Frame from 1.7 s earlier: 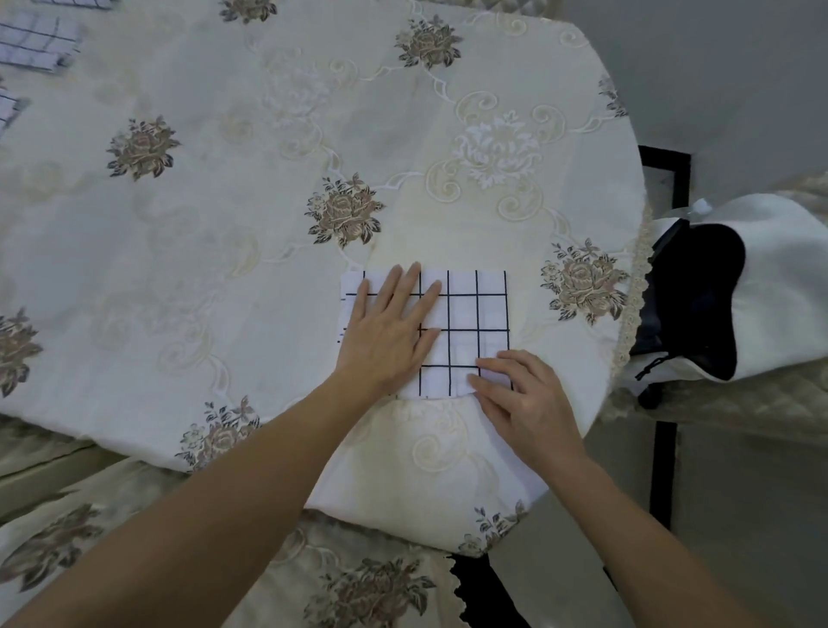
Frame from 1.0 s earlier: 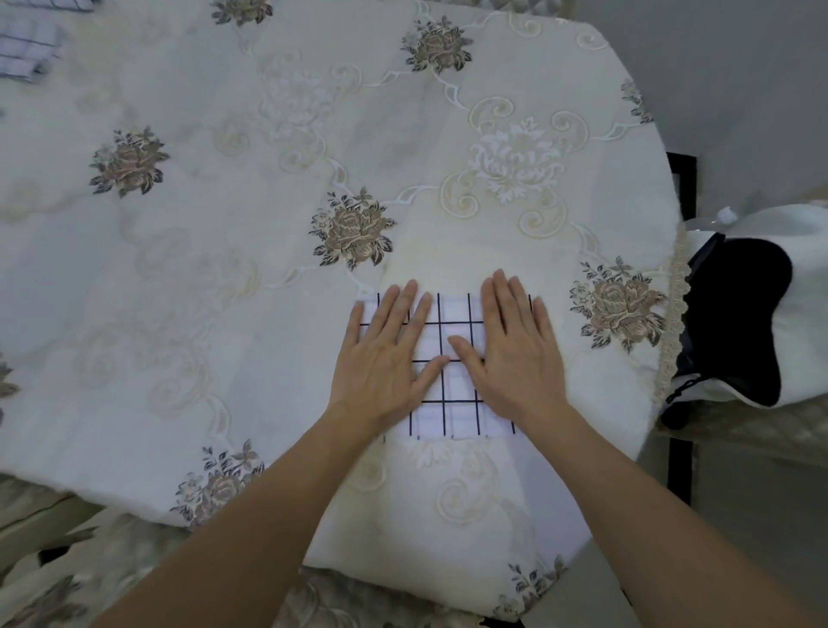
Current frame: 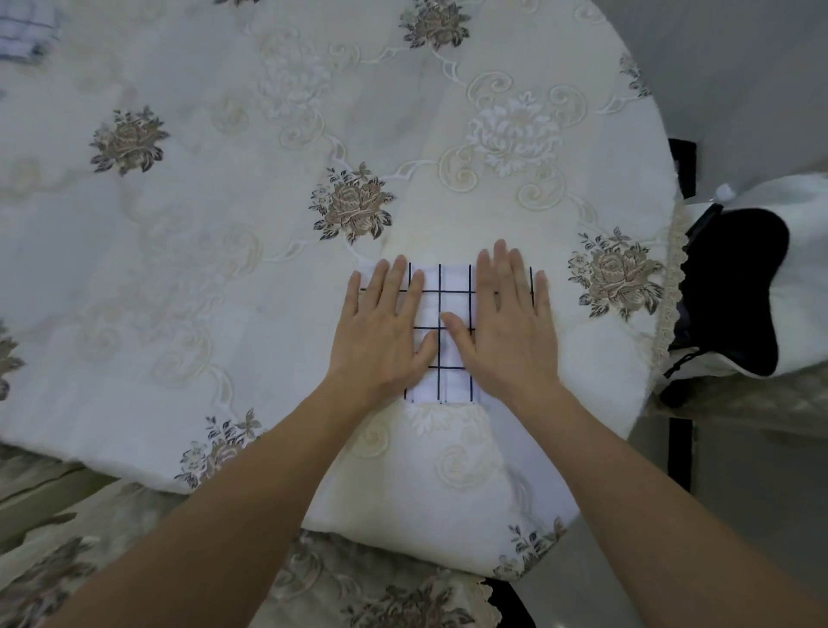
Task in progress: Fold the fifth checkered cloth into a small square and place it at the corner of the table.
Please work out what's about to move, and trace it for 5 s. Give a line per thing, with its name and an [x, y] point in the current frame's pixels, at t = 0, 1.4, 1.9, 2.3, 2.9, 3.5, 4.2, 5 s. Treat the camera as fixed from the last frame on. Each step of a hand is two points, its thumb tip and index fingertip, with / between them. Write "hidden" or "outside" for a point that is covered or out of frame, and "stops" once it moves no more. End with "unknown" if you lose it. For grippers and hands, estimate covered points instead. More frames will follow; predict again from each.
white checkered cloth: [444, 334] [444, 333] [443, 330] [442, 329] [449, 329] [449, 338] [449, 375] [445, 374]
left hand: [432, 328]/[413, 270] [441, 317]/[431, 269] [439, 316]/[420, 258] [430, 319]/[406, 262] [425, 325]/[396, 266] [422, 401]/[366, 359] [399, 387]/[360, 343] [402, 322]/[378, 286]
right hand: [450, 309]/[489, 255] [457, 312]/[492, 266] [454, 308]/[493, 260] [460, 316]/[504, 266] [474, 325]/[523, 273] [500, 285]/[513, 267] [528, 383]/[558, 398] [423, 311]/[411, 270]

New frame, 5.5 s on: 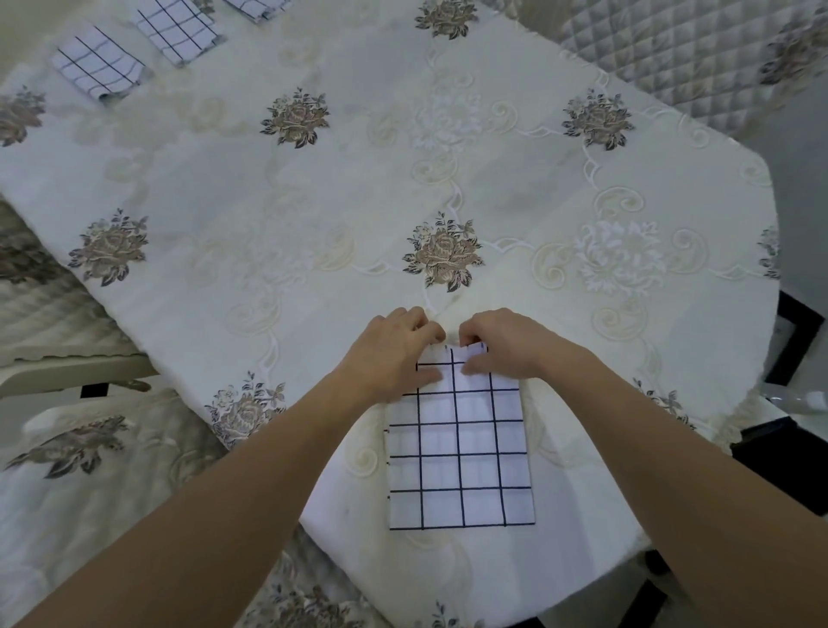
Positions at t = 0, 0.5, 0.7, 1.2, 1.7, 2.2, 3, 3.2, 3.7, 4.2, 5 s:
white checkered cloth: [458, 436] [460, 422] [461, 415] [460, 392] [452, 425] [451, 443] [462, 433] [462, 433] [467, 435] [471, 436] [462, 434]
left hand: [441, 372]/[438, 336] [442, 356]/[437, 336] [435, 344]/[429, 339] [448, 452]/[459, 418] [450, 466]/[452, 418] [402, 450]/[390, 461] [461, 447]/[444, 386] [449, 449]/[437, 389] [458, 431]/[445, 376] [450, 441]/[446, 378] [432, 437]/[418, 380]
right hand: [460, 369]/[464, 349] [467, 364]/[466, 333] [470, 355]/[484, 339] [477, 330]/[482, 330] [498, 421]/[476, 407] [490, 487]/[478, 449] [472, 432]/[502, 379] [481, 429]/[513, 378] [480, 430]/[513, 380] [416, 432]/[445, 375] [482, 441]/[521, 388]

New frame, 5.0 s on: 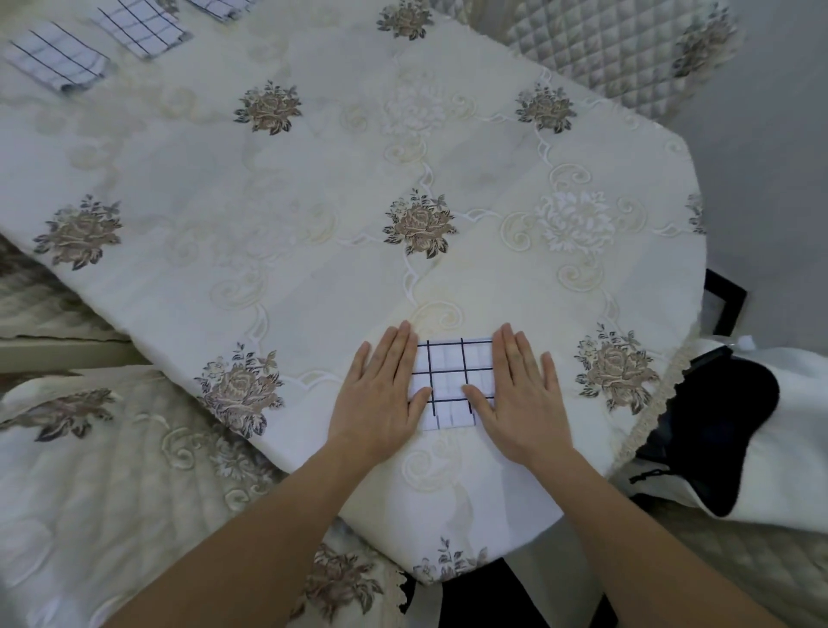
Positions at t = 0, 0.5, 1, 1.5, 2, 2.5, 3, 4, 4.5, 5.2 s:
white checkered cloth: [452, 382] [453, 382] [456, 396] [444, 384] [430, 366] [449, 387] [363, 540] outside outside outside
left hand: [424, 386]/[406, 337] [384, 377]/[362, 356] [401, 455]/[396, 449] [382, 425]/[403, 418] [381, 375]/[402, 393] [392, 401]/[425, 420] [284, 605]/[344, 620] outside outside outside
right hand: [471, 383]/[501, 337] [446, 343]/[439, 325] [446, 367]/[457, 357] [456, 351]/[443, 347] [449, 329]/[436, 323] [478, 326]/[490, 362] [375, 448]/[401, 483] outside outside outside

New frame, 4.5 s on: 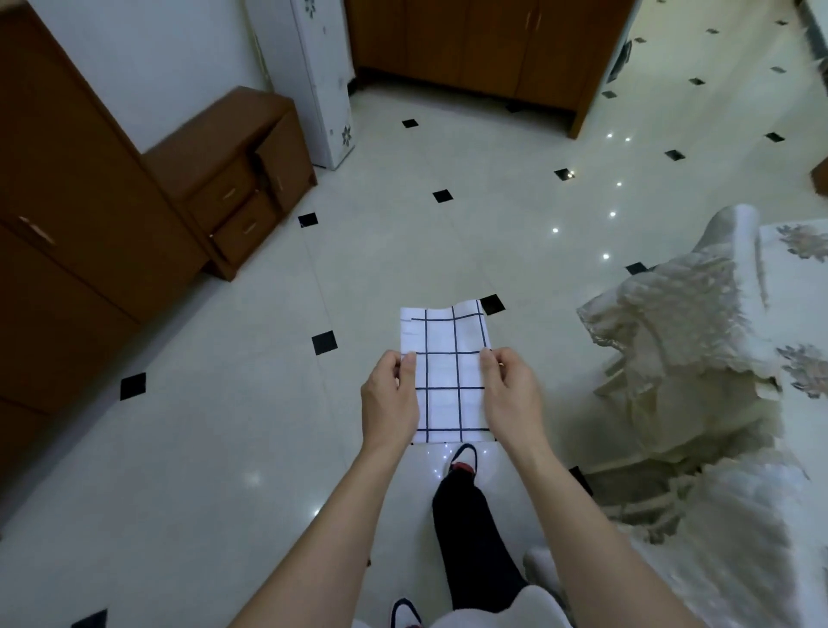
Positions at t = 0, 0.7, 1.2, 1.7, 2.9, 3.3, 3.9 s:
white checkered cloth: [446, 373] [554, 151] [580, 76] [637, 54] outside outside outside
left hand: [407, 355]/[408, 383] [521, 149]/[519, 165] [561, 79]/[557, 91] [624, 55]/[616, 66] outside outside outside
right hand: [487, 353]/[479, 372] [578, 160]/[567, 174] [604, 92]/[594, 103] [657, 75]/[645, 86] outside outside outside

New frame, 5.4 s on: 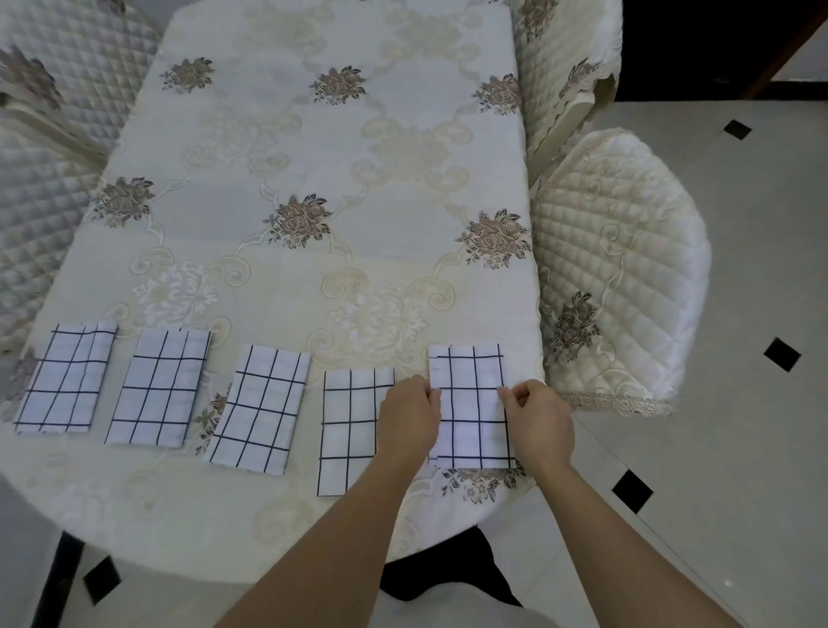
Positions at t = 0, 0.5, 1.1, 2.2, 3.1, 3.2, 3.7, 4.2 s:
white checkered cloth: [354, 430] [354, 430] [354, 430] [364, 422] [371, 398] [371, 399] [365, 404] [367, 407]
left hand: [431, 386]/[427, 403] [458, 451]/[456, 424] [448, 471]/[457, 443] [343, 501]/[349, 467] [347, 472]/[350, 443] [345, 470]/[350, 443] [317, 468]/[318, 432] [234, 472]/[246, 434]
right hand: [506, 388]/[510, 405] [515, 413]/[515, 406] [501, 469]/[493, 431] [386, 501]/[380, 463] [404, 500]/[388, 454] [401, 503]/[387, 455] [356, 483]/[356, 447] [277, 497]/[273, 460]

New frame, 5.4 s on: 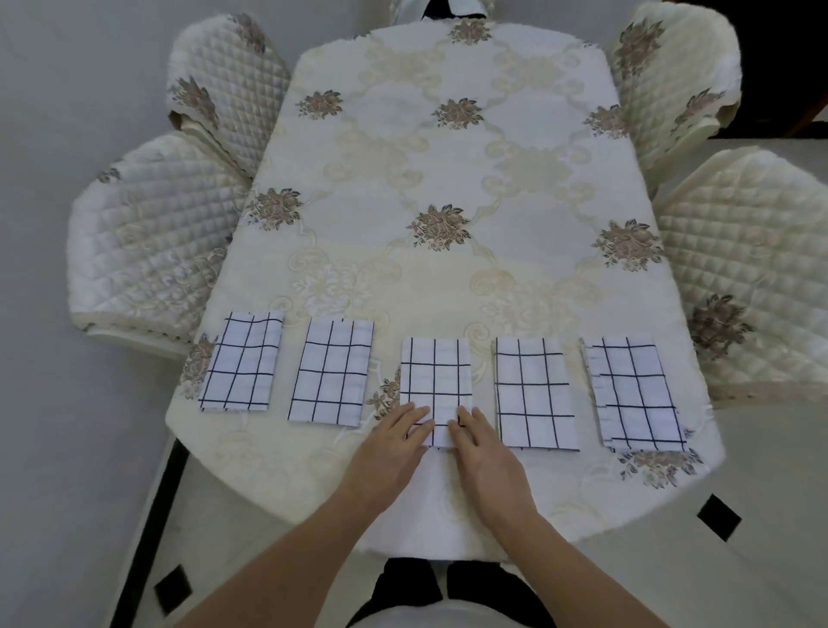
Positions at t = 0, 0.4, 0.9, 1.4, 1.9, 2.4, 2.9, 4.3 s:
white checkered cloth: [331, 372] [331, 372] [332, 370] [339, 386] [339, 386] [332, 388] [323, 391] [323, 391]
white checkered cloth: [242, 361] [242, 361] [242, 361] [242, 361] [242, 361] [242, 361] [237, 364] [245, 388]
left hand: [421, 452]/[429, 426] [393, 433]/[397, 407] [320, 425]/[327, 394] [322, 441]/[335, 414] [322, 441]/[329, 412] [282, 423]/[281, 392] [220, 422]/[218, 388] [222, 445]/[223, 399]
right hand: [464, 449]/[453, 410] [434, 440]/[438, 401] [344, 437]/[346, 400] [352, 450]/[352, 416] [357, 457]/[355, 422] [307, 435]/[314, 400] [254, 420]/[253, 383] [247, 446]/[263, 415]

